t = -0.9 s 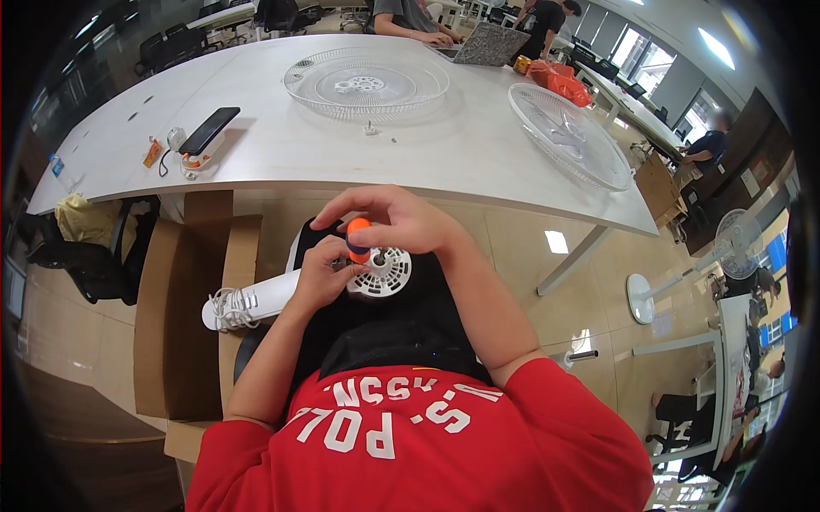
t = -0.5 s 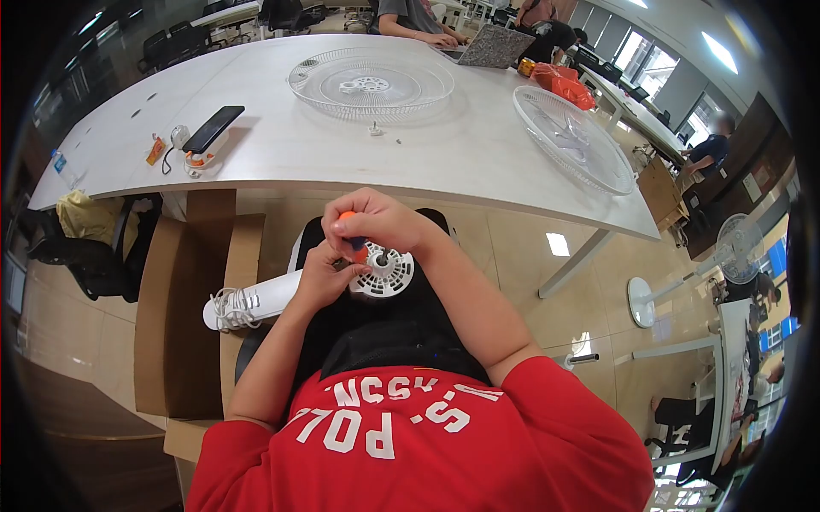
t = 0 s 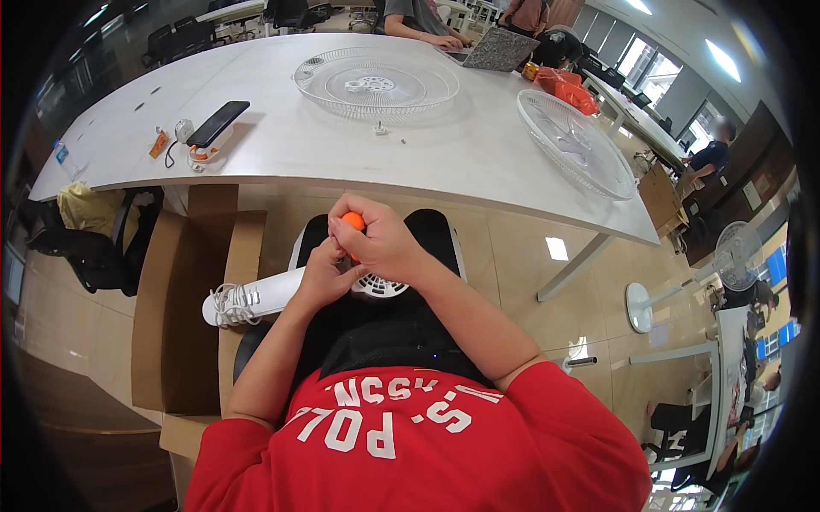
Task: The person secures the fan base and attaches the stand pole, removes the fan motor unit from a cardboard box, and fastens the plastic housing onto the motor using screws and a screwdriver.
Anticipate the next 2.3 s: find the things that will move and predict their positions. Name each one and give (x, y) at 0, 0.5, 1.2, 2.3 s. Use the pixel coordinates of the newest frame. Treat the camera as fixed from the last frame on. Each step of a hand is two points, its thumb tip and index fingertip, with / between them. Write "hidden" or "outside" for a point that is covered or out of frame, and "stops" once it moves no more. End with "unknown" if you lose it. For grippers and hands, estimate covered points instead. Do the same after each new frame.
orange and blue screwdriver: (351, 234) (423, 164) (446, 147) (417, 219)
small metal screw: (402, 141) (402, 141) (403, 141) (357, 238)
left hand: (369, 270)/(362, 253) (370, 270)/(365, 258) (368, 266)/(364, 258) (350, 243)/(349, 237)
right hand: (332, 229)/(334, 232) (432, 147)/(425, 154) (455, 138)/(452, 138) (443, 196)/(425, 203)

